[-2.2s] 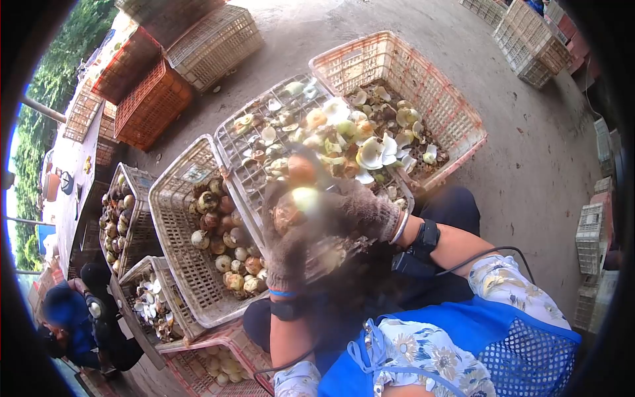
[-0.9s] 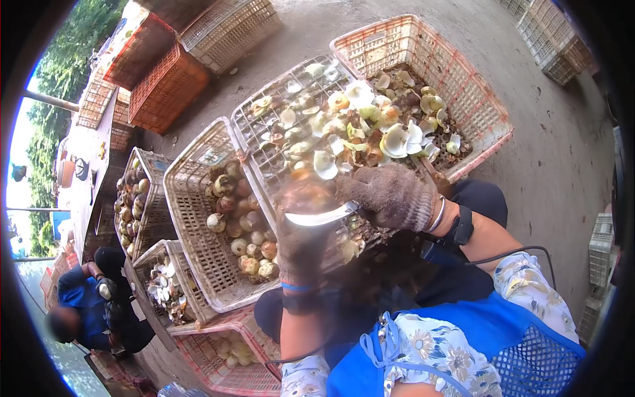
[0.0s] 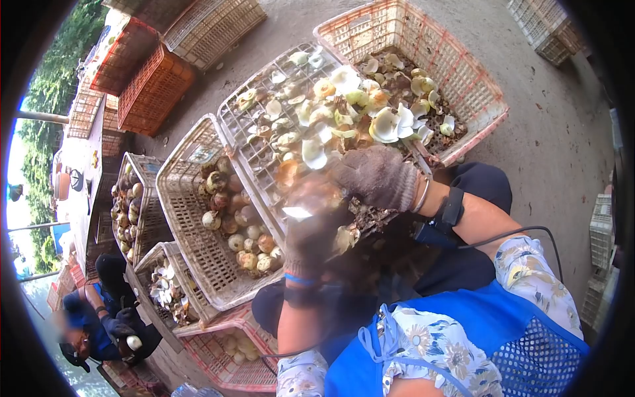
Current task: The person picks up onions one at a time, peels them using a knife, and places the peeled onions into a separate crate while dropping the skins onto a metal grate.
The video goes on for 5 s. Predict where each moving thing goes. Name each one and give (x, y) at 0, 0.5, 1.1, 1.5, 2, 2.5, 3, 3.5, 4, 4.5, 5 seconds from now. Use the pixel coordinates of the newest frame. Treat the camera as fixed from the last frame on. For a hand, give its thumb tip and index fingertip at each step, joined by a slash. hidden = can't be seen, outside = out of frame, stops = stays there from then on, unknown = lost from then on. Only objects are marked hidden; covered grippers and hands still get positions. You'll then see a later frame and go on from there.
curved knife: (308, 211) (335, 141) (319, 194) (317, 197) (315, 201) (314, 205) (309, 193) (342, 110) (340, 130) (329, 138) (328, 136)
large onion: (312, 198) (299, 190) (287, 190) (308, 193) (306, 201) (283, 198) (277, 200) (285, 193) (311, 185) (319, 197) (314, 196)
left hand: (333, 222)/(319, 191) (330, 206)/(304, 175) (310, 193)/(306, 184) (318, 196)/(318, 180) (281, 197)/(303, 182) (252, 197)/(280, 178) (251, 198)/(277, 180) (244, 214)/(284, 170) (289, 201)/(296, 172) (318, 213)/(304, 175) (316, 216)/(299, 177)
right hand: (350, 183)/(337, 167) (352, 162)/(354, 148) (332, 228)/(335, 215) (327, 218)/(327, 197) (332, 224)/(332, 209) (336, 222)/(334, 206) (347, 195)/(341, 183) (337, 145)/(332, 146) (330, 185)/(331, 178) (334, 185)/(326, 178) (331, 177)/(326, 173)

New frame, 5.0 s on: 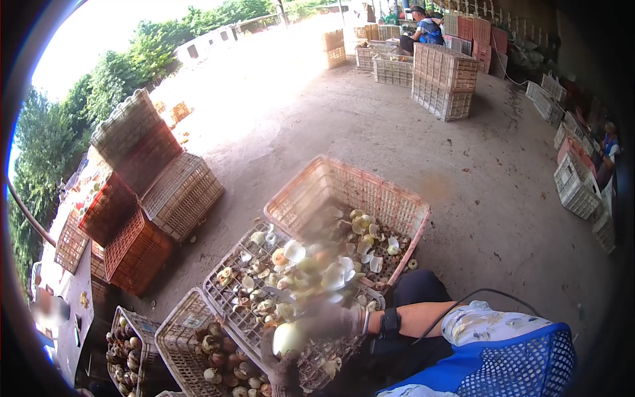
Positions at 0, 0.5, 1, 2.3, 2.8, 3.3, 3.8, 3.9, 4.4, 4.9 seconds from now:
curved knife: (290, 300) (286, 312) (279, 314) (279, 314) (278, 298) (284, 311) (291, 338) (292, 343) (299, 350) (294, 302)
large onion: (290, 339) (265, 344) (263, 345) (269, 337) (285, 336) (280, 341) (270, 353) (270, 354) (270, 359) (281, 361)
left hand: (293, 350)/(277, 330) (250, 358)/(258, 331) (240, 361)/(255, 332) (253, 348)/(263, 332) (307, 343)/(260, 325) (286, 346)/(259, 333) (281, 356)/(261, 337) (280, 358)/(262, 338) (281, 363)/(268, 342) (296, 367)/(272, 339)
right hand: (299, 325)/(295, 323) (300, 327)/(300, 318) (298, 332)/(299, 323) (289, 337)/(280, 318) (289, 326)/(290, 320) (295, 330)/(292, 337) (308, 339)/(306, 331) (313, 338)/(306, 329) (320, 336)/(301, 331) (307, 334)/(305, 328)

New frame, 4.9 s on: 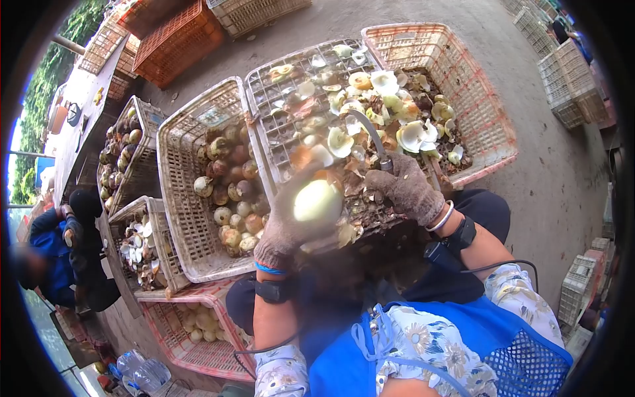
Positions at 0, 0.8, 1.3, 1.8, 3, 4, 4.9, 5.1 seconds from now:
curved knife: (373, 134) (351, 138) (376, 115) (390, 107) (319, 194) (363, 165) (372, 121) (373, 159)
large onion: (317, 202) (331, 185) (336, 177) (323, 177) (289, 170) (334, 182) (331, 176) (341, 182)
left hand: (338, 223)/(319, 167) (347, 191)/(328, 165) (349, 187)/(330, 157) (340, 192)/(325, 156) (281, 174)/(293, 157) (347, 184)/(331, 160) (349, 189)/(329, 156) (357, 182)/(337, 156)
right hand: (365, 183)/(363, 173) (346, 175)/(346, 154) (355, 163)/(357, 147) (377, 147)/(388, 110) (354, 201)/(350, 183) (365, 181)/(361, 167) (364, 171)/(361, 162) (360, 175)/(365, 155)

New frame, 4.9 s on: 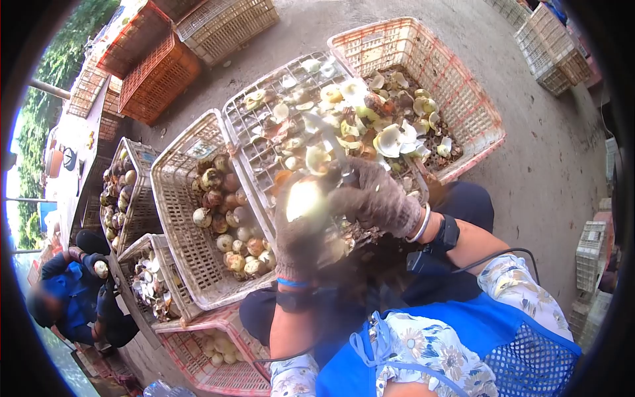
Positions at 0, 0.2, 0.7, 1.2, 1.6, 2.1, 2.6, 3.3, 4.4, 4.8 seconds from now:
curved knife: (332, 142) (341, 178) (335, 143) (320, 180) (330, 144) (325, 184) (329, 132) (311, 171) (307, 166) (319, 183)
large onion: (306, 200) (315, 205) (311, 201) (326, 217) (321, 216) (318, 214) (309, 217) (275, 215) (285, 206) (222, 229)
left hand: (323, 211)/(302, 180) (330, 203)/(308, 181) (329, 214)/(304, 177) (348, 223)/(316, 186) (349, 232)/(312, 183) (348, 234)/(288, 177) (345, 237)/(268, 181) (237, 230)/(266, 192) (273, 198)/(284, 185) (183, 251)/(214, 205)
right hand: (330, 194)/(330, 184) (330, 196)/(333, 176) (328, 195)/(331, 187) (338, 209)/(329, 192) (336, 190)/(331, 183) (326, 200)/(326, 185) (328, 169)/(335, 174) (333, 189)/(331, 168) (337, 191)/(332, 177) (332, 196)/(330, 185)

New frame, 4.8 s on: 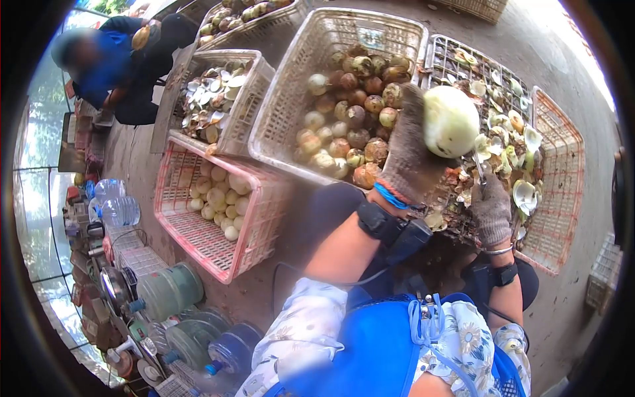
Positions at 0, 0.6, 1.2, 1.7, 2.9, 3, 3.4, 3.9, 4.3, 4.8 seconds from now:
curved knife: (479, 167) (461, 161) (456, 173) (474, 157) (528, 166) (524, 162) (519, 164) (507, 177) (499, 184) (539, 182)
brown-skinned onion: (309, 142) (309, 142) (323, 131) (337, 120) (482, 185) (476, 182) (470, 150) (470, 156) (468, 163) (477, 166)
left hand: (401, 92)/(443, 96) (235, 178)/(217, 168) (329, 163)/(329, 158) (343, 118)/(353, 113) (509, 205)/(507, 182) (484, 206)/(502, 182) (490, 177)/(489, 149) (481, 184)/(483, 155) (488, 190)/(487, 163) (488, 188)/(501, 180)
right hand: (479, 185)/(483, 176) (466, 188)/(472, 173) (465, 196)/(472, 168) (474, 185)/(479, 166) (513, 182)/(505, 187) (510, 179)/(506, 182) (513, 186)/(517, 191) (513, 198)/(519, 194) (505, 194)/(510, 191) (528, 196)/(535, 180)

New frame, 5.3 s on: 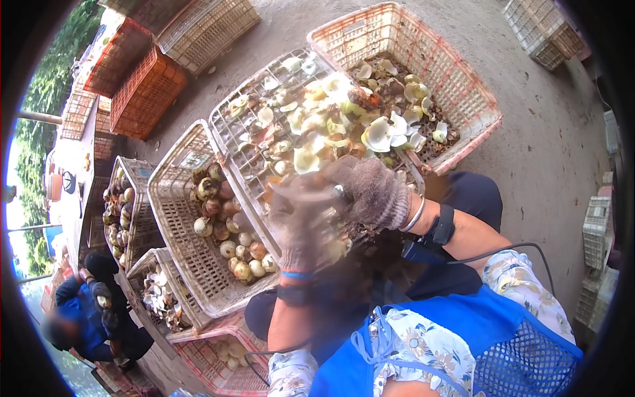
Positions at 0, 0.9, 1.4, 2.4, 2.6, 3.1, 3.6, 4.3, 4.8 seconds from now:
curved knife: (319, 197) (327, 177) (313, 194) (325, 160) (321, 173) (314, 199) (318, 211) (319, 194) (303, 211)
brown-skinned onion: (308, 197) (301, 189) (311, 188) (281, 182) (270, 183) (273, 187) (277, 190) (243, 199) (265, 200)
left hand: (311, 194)/(302, 177) (326, 201)/(293, 170) (342, 198)/(316, 172) (275, 189)/(271, 174) (275, 194)/(269, 173) (298, 195)/(271, 164) (272, 201)/(277, 184) (218, 202)/(241, 180) (256, 193)/(270, 182)
right hand: (331, 199)/(324, 177) (331, 192)/(325, 169) (346, 186)/(337, 171) (336, 184)/(342, 167) (333, 198)/(334, 180) (328, 220)/(331, 202) (333, 232)/(330, 217) (345, 227)/(346, 208) (342, 212)/(328, 184)

